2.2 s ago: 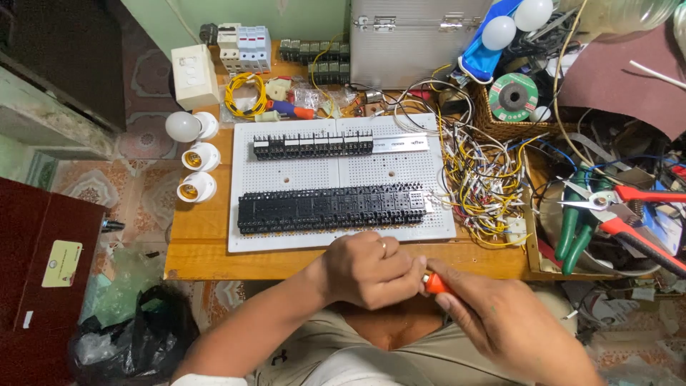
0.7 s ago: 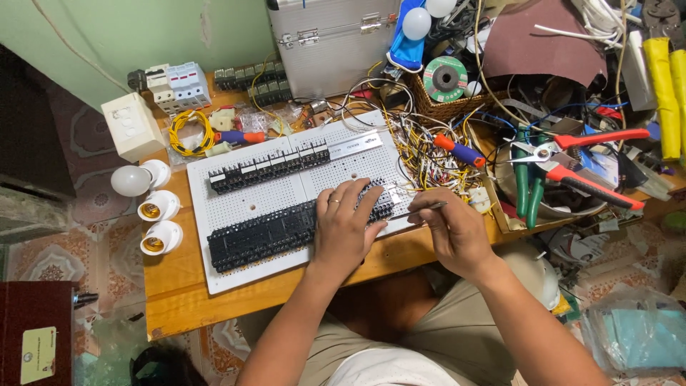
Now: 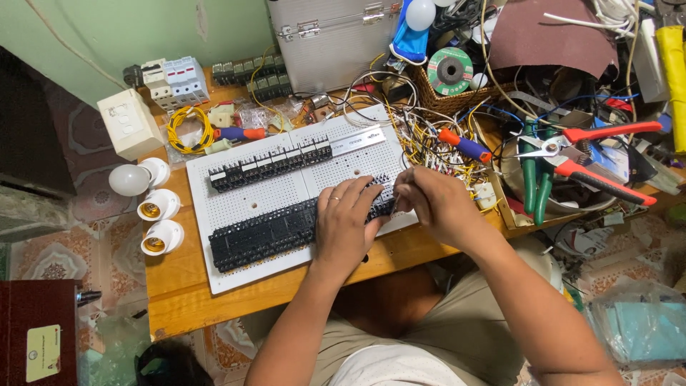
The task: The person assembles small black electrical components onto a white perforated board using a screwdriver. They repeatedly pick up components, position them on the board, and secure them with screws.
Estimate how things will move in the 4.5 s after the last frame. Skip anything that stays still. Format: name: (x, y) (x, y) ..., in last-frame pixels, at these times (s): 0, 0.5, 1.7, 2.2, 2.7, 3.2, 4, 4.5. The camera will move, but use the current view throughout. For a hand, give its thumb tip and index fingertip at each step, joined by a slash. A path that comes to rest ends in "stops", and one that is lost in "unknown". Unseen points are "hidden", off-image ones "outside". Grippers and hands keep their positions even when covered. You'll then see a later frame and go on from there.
thin metal screwdriver shaft: (399, 199) (420, 211) (397, 190) hidden hidden hidden hidden (403, 222)
black relay socket: (385, 196) (385, 196) (385, 196) (381, 192) (378, 152) (252, 103) (276, 115) (276, 115)
left hand: (382, 220)/(381, 188) (386, 207)/(381, 187) (386, 205)/(378, 186) (385, 203)/(375, 183) (383, 206)/(366, 185) (377, 208)/(363, 202) (388, 210)/(373, 188) (378, 210)/(374, 188)
right hand: (398, 185)/(400, 195) (414, 211)/(408, 213) (394, 184)/(396, 194) (397, 207)/(391, 183) (383, 174)/(369, 133) (254, 122)/(242, 91) (366, 124)/(362, 133) (414, 220)/(403, 219)

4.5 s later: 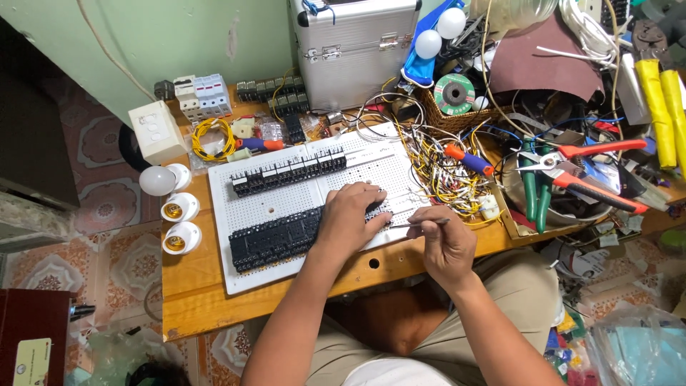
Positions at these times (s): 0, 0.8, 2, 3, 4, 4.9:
thin metal screwdriver shaft: (416, 223) (398, 225) (393, 209) hidden hidden hidden
black relay socket: (294, 129) (294, 129) (294, 129) (294, 129) (284, 127) (293, 106)
black relay socket: (374, 210) (374, 210) (379, 208) (279, 106) hidden (293, 104)
left hand: (388, 216)/(385, 196) (387, 217)/(380, 184) (374, 201)/(379, 177) (359, 205)/(373, 177) (371, 204)/(374, 191) (360, 209)/(368, 205)
right hand: (427, 220)/(415, 222) (398, 219)/(397, 224) (393, 220)/(380, 185) (289, 109)/(284, 90) (294, 131)/(292, 119) (288, 96)/(295, 83)

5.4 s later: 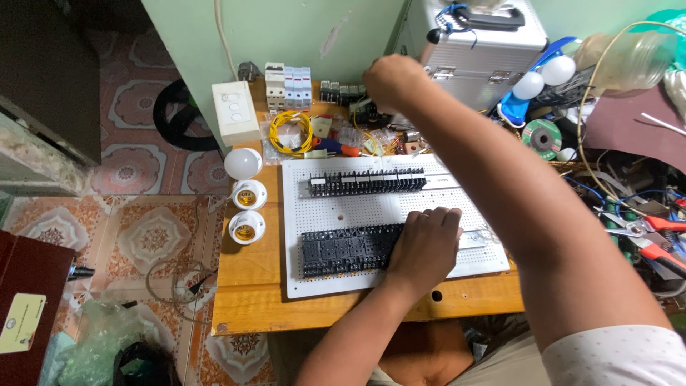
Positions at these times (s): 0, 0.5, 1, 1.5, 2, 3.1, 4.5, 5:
thin metal screwdriver shaft: hidden hidden hidden (398, 137) (424, 155) (412, 157) hidden (370, 161)
black relay socket: (369, 113) (367, 115) (367, 118) (390, 118) (421, 151) (410, 153) (404, 162) (412, 157)
black relay socket: hidden hidden hidden (403, 120) (434, 156) (420, 160) hidden (431, 158)
white perforated board with terminal rails: (390, 222) (390, 222) (390, 222) (391, 238) (398, 254) (395, 253) (392, 245) (392, 245)
left hand: (457, 233)/(458, 218) (459, 235)/(456, 226) (481, 261)/(456, 223) (468, 281)/(454, 239) (469, 305)/(461, 258) (470, 302)/(462, 258) (475, 308)/(454, 266) (477, 308)/(447, 269)
right hand: (392, 95)/(396, 98) (377, 99)/(383, 101) (373, 99)/(378, 98) (422, 112)/(398, 90) (434, 171)/(437, 143) (421, 169)/(423, 140) (410, 131)/(400, 124) (369, 140)/(357, 121)

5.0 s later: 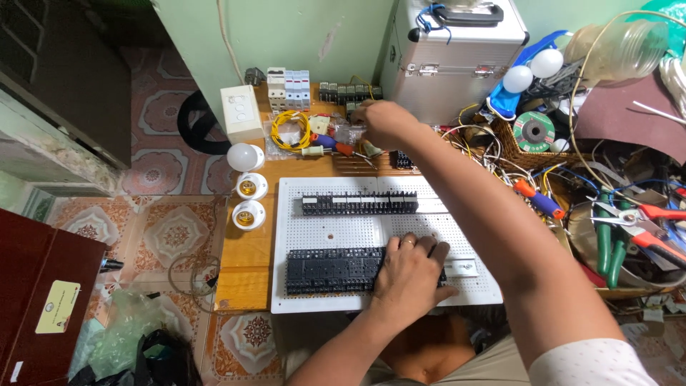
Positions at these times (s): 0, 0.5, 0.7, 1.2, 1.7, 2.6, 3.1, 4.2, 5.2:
thin metal screwdriver shaft: (364, 158) (365, 158) (362, 156) (430, 188) (433, 191) (449, 190) (479, 218) (570, 229) (570, 229)
left hand: (462, 294)/(435, 258) (453, 280)/(442, 243) (451, 279)/(443, 241) (456, 276)/(446, 239) (456, 277)/(444, 239) (457, 278)/(445, 241) (459, 280)/(447, 238) (347, 146)/(357, 131) (403, 184)/(396, 155)
right hand: (363, 138)/(352, 120) (359, 148)/(357, 127) (376, 153)/(374, 129) (412, 195)/(407, 179) (408, 200)/(406, 179) (411, 193)/(410, 178) (452, 221)/(444, 211) (504, 276)/(500, 281) (506, 279)/(503, 281)

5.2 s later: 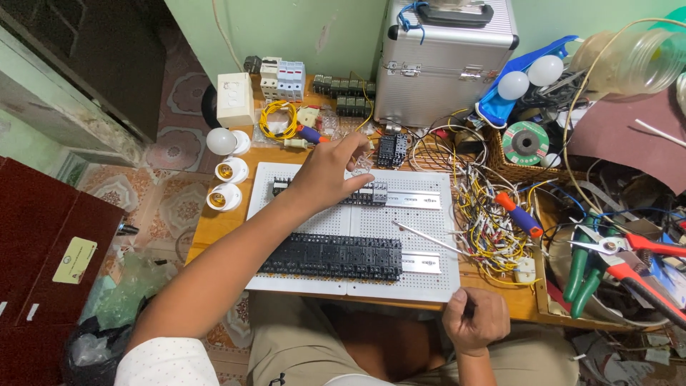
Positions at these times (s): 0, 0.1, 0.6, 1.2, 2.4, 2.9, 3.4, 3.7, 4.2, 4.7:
left hand: (371, 182)/(365, 153) (372, 184)/(367, 153) (376, 190)/(368, 186) (368, 204)/(376, 170) (359, 206)/(360, 188) (351, 126)/(355, 114) (349, 130)/(352, 123) (343, 157)/(353, 134) (336, 204)/(337, 171) (335, 201)/(337, 180)
right hand: (464, 291)/(463, 294) (464, 291)/(464, 291) (463, 291)/(463, 292) (465, 291)/(465, 291) (460, 281)/(460, 286) (364, 231)/(363, 214) (379, 193)/(380, 185) (350, 178)/(349, 150) (350, 192)/(349, 169) (350, 196)/(352, 178)

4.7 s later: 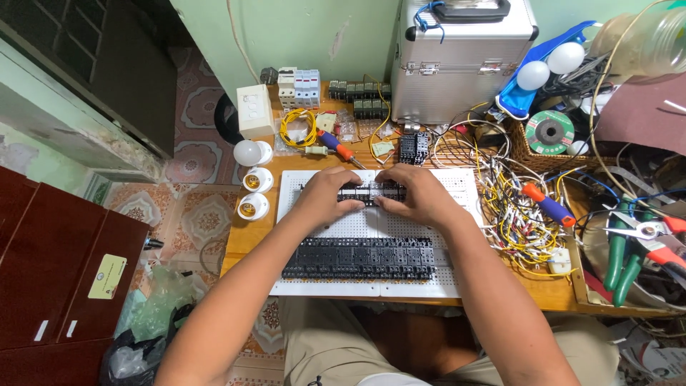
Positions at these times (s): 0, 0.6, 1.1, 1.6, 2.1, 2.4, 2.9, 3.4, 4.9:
right hand: (377, 198)/(377, 180) (373, 199)/(382, 191) (369, 134)/(370, 126) (372, 137)/(369, 121) (367, 140)/(369, 129) (370, 148)/(370, 141) (364, 176)/(361, 172) (361, 200)/(359, 179) (378, 118)/(376, 112)

